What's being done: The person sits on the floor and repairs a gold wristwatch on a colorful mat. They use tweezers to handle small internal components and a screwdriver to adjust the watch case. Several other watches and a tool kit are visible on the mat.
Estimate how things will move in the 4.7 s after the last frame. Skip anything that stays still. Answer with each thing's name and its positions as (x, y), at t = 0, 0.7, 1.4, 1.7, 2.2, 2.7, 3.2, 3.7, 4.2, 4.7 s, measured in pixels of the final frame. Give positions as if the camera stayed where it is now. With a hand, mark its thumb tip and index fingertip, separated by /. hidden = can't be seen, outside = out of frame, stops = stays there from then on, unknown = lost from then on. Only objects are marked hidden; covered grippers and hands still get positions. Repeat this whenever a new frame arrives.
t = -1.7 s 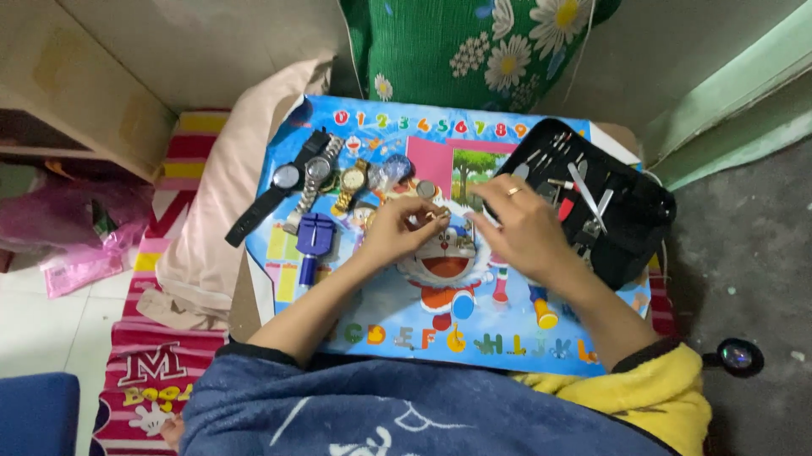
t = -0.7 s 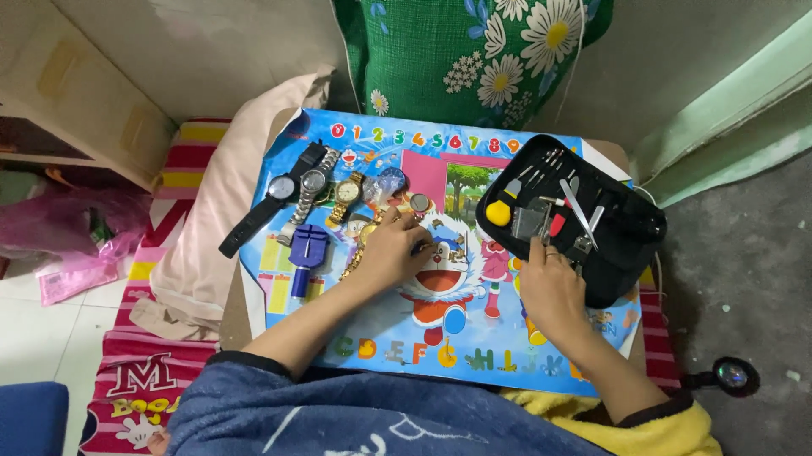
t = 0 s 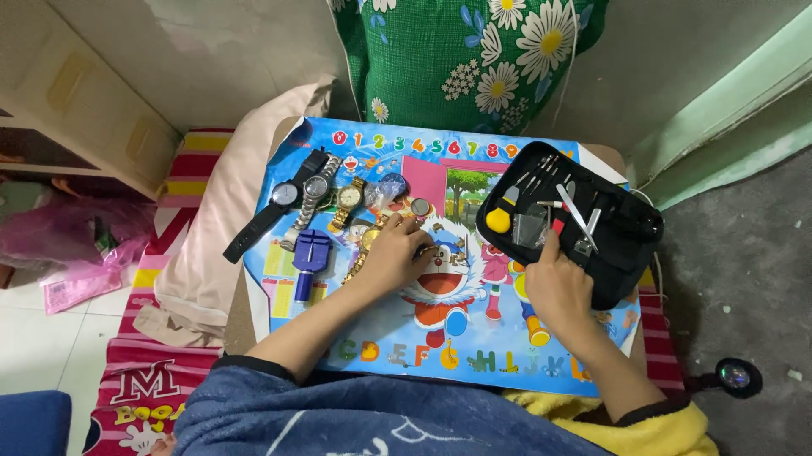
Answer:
gold metal-band wristwatch: (368, 241) (367, 240) (368, 243) (368, 242) (368, 243) (370, 241) (369, 239) (378, 204) (396, 215) (366, 237)
small metal watch hammer: (548, 222) (472, 250) (469, 264) (466, 271) (471, 272) (497, 256) (540, 206) (547, 222) stops
left hand: (431, 253)/(428, 246) (430, 255)/(427, 247) (428, 256)/(427, 249) (430, 256)/(426, 248) (430, 257)/(425, 248) (434, 249)/(431, 243) (427, 227)/(424, 222) (387, 189)/(388, 184) (405, 208)/(408, 206) (427, 220)/(435, 214)
right hand: (537, 263)/(554, 233) (494, 273)/(487, 262) (492, 284)/(488, 276) (485, 284)/(480, 277) (485, 285)/(480, 280) (514, 268)/(512, 258) (534, 237)/(533, 226) (480, 250)/(478, 248) (463, 235)/(460, 232) (461, 242)/(460, 238)

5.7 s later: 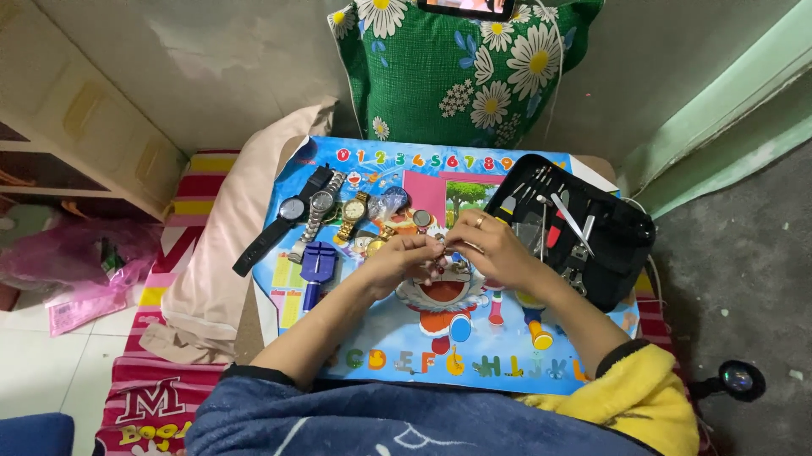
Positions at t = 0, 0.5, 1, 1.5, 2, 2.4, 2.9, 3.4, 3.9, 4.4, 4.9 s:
gold metal-band wristwatch: (381, 243) (401, 241) stops
right hand: (451, 243)/(446, 245) (452, 251)/(442, 242) (442, 248)/(435, 237) (450, 246)/(435, 233) (448, 245)/(436, 238) (447, 245)/(439, 235) (446, 248)/(441, 236) (445, 251)/(444, 242) (448, 250)/(440, 239) (449, 255)/(440, 242) (442, 260)/(443, 253)

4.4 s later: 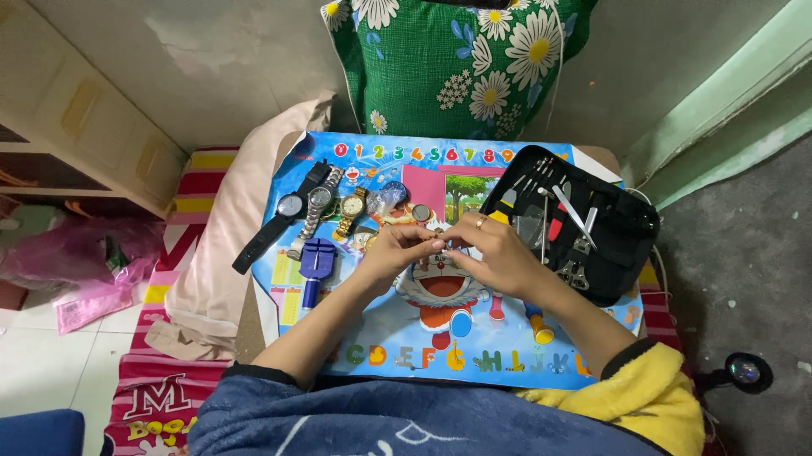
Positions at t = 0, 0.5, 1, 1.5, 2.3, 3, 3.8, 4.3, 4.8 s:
gold metal-band wristwatch: (406, 238) (408, 241) (409, 242) (409, 243) (408, 241) (408, 244) (407, 241) (395, 230) (393, 226)
left hand: (444, 246)/(443, 244) (445, 251)/(444, 247) (444, 252)/(443, 249) (443, 254)/(442, 254) (441, 253)/(440, 251) (442, 256)/(439, 256) (443, 251)/(441, 245) (430, 228)/(425, 223) (423, 221)/(418, 216)
right hand: (451, 251)/(441, 238) (444, 256)/(445, 249) (450, 252)/(442, 241) (449, 253)/(443, 241) (450, 252)/(439, 239) (447, 255)/(436, 244) (448, 251)/(439, 238) (454, 242)/(452, 238) (463, 258)/(457, 255)

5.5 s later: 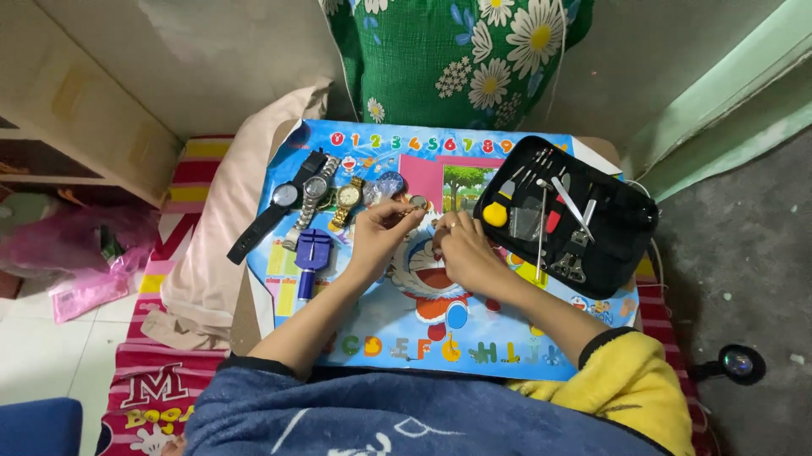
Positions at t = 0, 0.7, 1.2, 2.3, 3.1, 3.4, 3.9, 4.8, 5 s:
gold metal-band wristwatch: (396, 217) (402, 216) (407, 224) (369, 238) (368, 239) (370, 236) (404, 227) (409, 234) (408, 233)
left hand: (425, 215)/(419, 211) (429, 217)/(424, 213) (437, 226)/(431, 218) (440, 240)/(441, 233) (442, 241)/(438, 236) (442, 244)/(437, 239) (432, 234)/(429, 231) (438, 242)/(435, 235) (439, 243)/(435, 236)
right hand: (449, 256)/(443, 253) (464, 206)/(455, 198) (474, 191)/(472, 185) (448, 226)/(437, 228) (447, 229)/(438, 232) (448, 231)/(442, 236) (438, 240)/(424, 222) (436, 238)/(438, 235) (437, 235)/(438, 235)

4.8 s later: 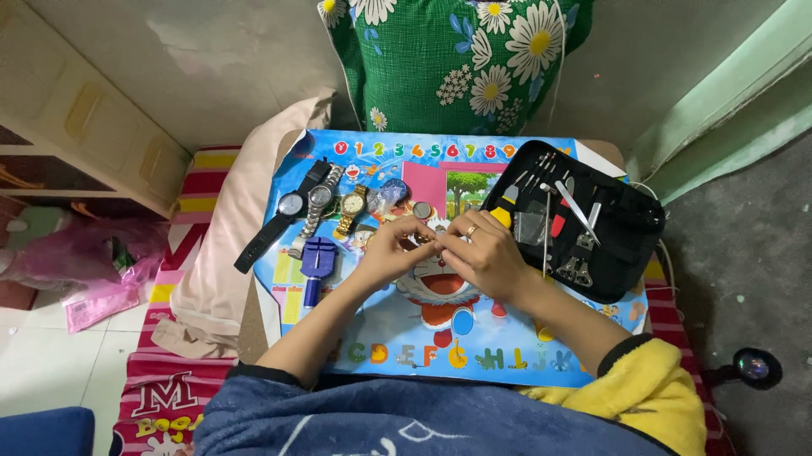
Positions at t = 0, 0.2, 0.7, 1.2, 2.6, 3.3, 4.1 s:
gold metal-band wristwatch: (411, 241) (410, 240) (375, 243) (375, 242) (417, 247) stops
left hand: (440, 248)/(438, 242) (441, 249)/(437, 242) (439, 242)/(436, 237) (438, 252)/(436, 244) (431, 231)/(435, 239) stops

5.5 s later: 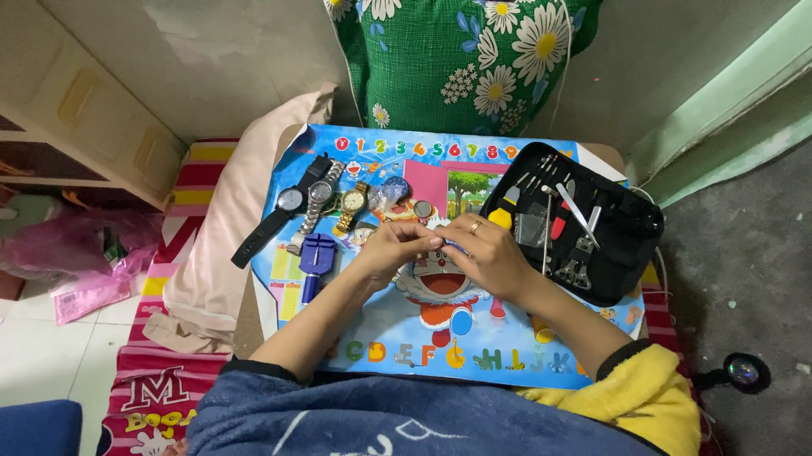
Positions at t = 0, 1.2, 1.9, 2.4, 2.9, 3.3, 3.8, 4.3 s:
gold metal-band wristwatch: (419, 247) (412, 238) (364, 241) stops
small metal watch hammer: (547, 228) (547, 228) (547, 228) (544, 210) (544, 210) (544, 211) (543, 213) (543, 205)
right hand: (443, 245)/(436, 234) (463, 264)/(466, 251) (478, 243)/(473, 236) (528, 235)/(531, 226) (539, 229)/(548, 232) (533, 233)/(545, 231) (546, 227)/(547, 226) (505, 241)/(517, 231)

